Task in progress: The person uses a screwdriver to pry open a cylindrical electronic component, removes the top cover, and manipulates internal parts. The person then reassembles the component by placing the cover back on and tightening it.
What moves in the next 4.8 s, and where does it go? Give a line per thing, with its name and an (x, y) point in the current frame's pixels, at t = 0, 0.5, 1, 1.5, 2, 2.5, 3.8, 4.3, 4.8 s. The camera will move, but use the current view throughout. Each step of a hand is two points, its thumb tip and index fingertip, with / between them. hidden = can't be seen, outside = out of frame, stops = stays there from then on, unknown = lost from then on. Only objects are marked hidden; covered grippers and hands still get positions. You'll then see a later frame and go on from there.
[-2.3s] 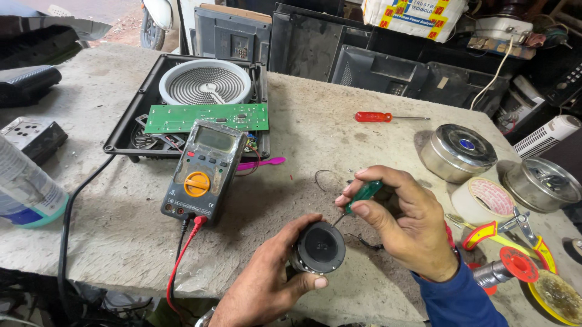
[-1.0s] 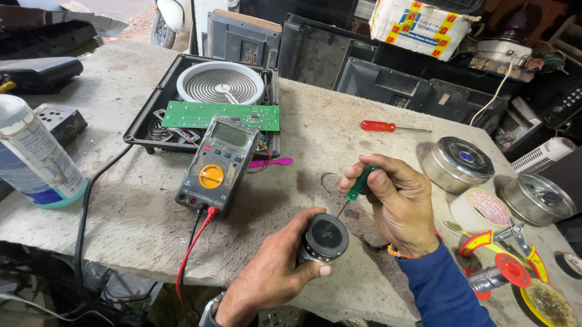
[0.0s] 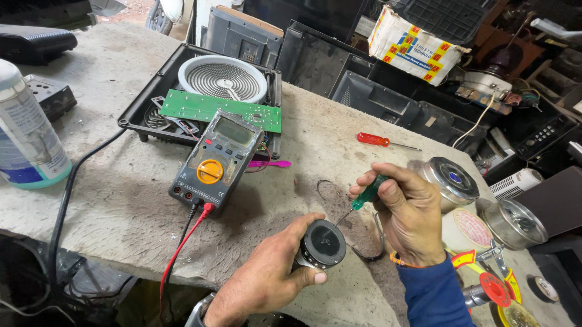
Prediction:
green-handled screwdriver: (362, 200) (357, 202) (359, 197) (358, 202) (360, 193) (367, 193) (325, 211) (322, 209) (327, 205)
right hand: (386, 188)/(377, 171) (374, 199)/(371, 175) (384, 186)/(377, 172) (378, 195)/(377, 171) (385, 185)/(378, 168) (380, 184)/(388, 159) (339, 201)/(332, 181) (347, 206)/(337, 186) (347, 190)/(341, 173)

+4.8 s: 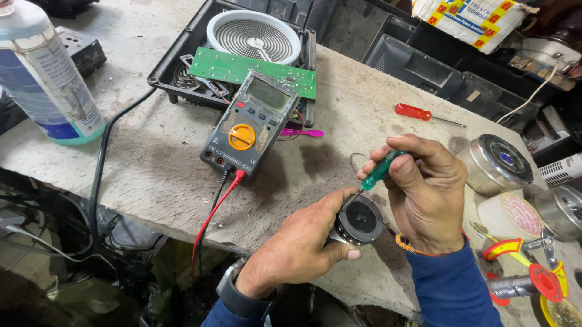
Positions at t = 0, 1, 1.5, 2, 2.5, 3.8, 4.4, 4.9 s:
green-handled screwdriver: (372, 179) (370, 188) (370, 183) (372, 179) (373, 181) (415, 189) (415, 178) (415, 178)
round black cover: (361, 218) (362, 220) (363, 220) (364, 219) (363, 221) (363, 220) (361, 229) (410, 219)
left hand: (358, 259)/(355, 186) (358, 262)/(354, 187) (358, 261)/(354, 188) (358, 259)/(355, 187) (358, 262)/(355, 188) (364, 261)/(337, 168) (361, 259)/(328, 162) (360, 260)/(340, 168)
right hand: (398, 163)/(391, 144) (392, 178)/(393, 169) (400, 171)/(391, 151) (399, 172)/(391, 156) (394, 164)/(389, 147) (408, 179)/(419, 154) (382, 255)/(331, 212) (414, 250)/(371, 191)

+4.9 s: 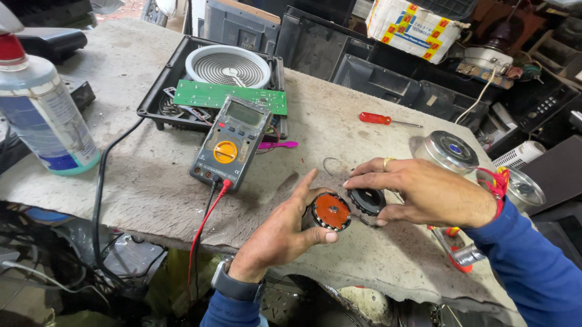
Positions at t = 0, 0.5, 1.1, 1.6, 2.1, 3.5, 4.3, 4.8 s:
cylindrical device body with orange inner plate: (327, 215) (329, 213) (331, 213) (334, 219) (332, 218) (337, 223) stops
round black cover: (366, 198) (371, 180) (365, 185) (365, 185) (365, 185) (365, 193) (359, 193) (385, 185)
black cord loop strap: (384, 217) (384, 217) (384, 217) (384, 184) (384, 157) (345, 180) stops
left hand: (336, 241)/(312, 168) (340, 240)/(314, 171) (339, 240)/(317, 176) (341, 246)/(323, 180) (342, 246)/(329, 182) (344, 247)/(347, 201) (342, 249)/(343, 210) (346, 246)/(346, 206)
right hand: (378, 226)/(338, 182) (375, 205)/(353, 153) (371, 210)/(372, 187) (381, 201)/(383, 190) (359, 208)/(362, 196) (363, 216)/(358, 193) (355, 210)/(358, 167) (379, 199)/(387, 162)

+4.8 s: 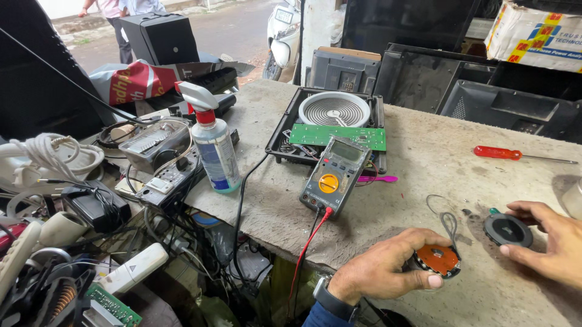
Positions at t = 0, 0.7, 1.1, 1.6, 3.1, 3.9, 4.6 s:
cylindrical device body with orange inner plate: (436, 262) (434, 258) (428, 254) (424, 255) (421, 256) stops
round black cover: (507, 231) (492, 237) (449, 242) (436, 247) (432, 247) stops
left hand: (443, 288)/(445, 246) (441, 291)/(424, 207) (433, 286)/(412, 208) (430, 284)/(406, 207) (433, 288)/(405, 205) stops
right hand: (499, 247)/(510, 203) (490, 257)/(487, 201) (462, 276)/(445, 225) (455, 278)/(431, 227) (455, 277)/(429, 224) (452, 281)/(425, 238) (455, 282)/(425, 241)

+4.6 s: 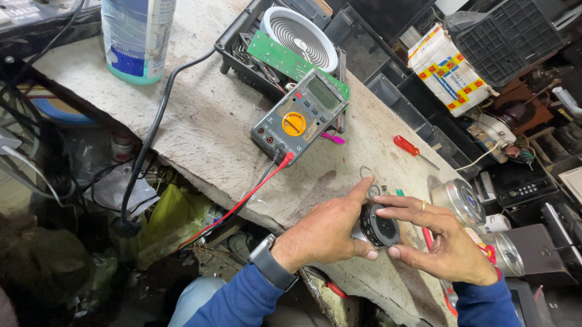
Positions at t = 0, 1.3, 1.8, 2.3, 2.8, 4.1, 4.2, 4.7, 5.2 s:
green-handled screwdriver: (400, 193) (400, 193) (400, 193) (411, 201) (463, 187) (436, 194) (436, 188) (447, 198) (446, 198)
cylindrical device body with orange inner plate: (365, 226) (364, 226) (369, 226) (372, 229) (372, 231) (376, 235) stops
left hand: (373, 260)/(366, 175) (385, 261)/(378, 198) (399, 250)/(385, 193) (393, 250)/(384, 206) (390, 252)/(384, 208) (392, 255)/(387, 208) (395, 255)/(387, 209) stops
right hand: (391, 256)/(379, 214) (389, 236)/(381, 217) (402, 218)/(383, 207) (407, 206)/(413, 201) (476, 194)/(492, 172) (421, 204)/(453, 165) (428, 203)/(447, 164) (435, 198)/(466, 169) (428, 201)/(461, 168)

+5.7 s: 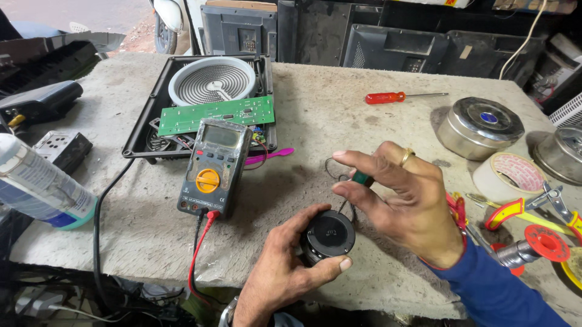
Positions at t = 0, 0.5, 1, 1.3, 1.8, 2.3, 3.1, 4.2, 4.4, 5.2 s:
green-handled screwdriver: (357, 182) (350, 184) (346, 181) (349, 180) (356, 178) (346, 179) (327, 197) (313, 208) (306, 206) (308, 205)
right hand: (340, 196)/(338, 145) (346, 193)/(335, 149) (340, 194)/(337, 146) (337, 197)/(337, 143) (340, 194)/(337, 145) (341, 193)/(329, 156) (335, 204)/(326, 165) (307, 216)/(299, 169) (302, 217)/(290, 172) (315, 205)/(307, 161)

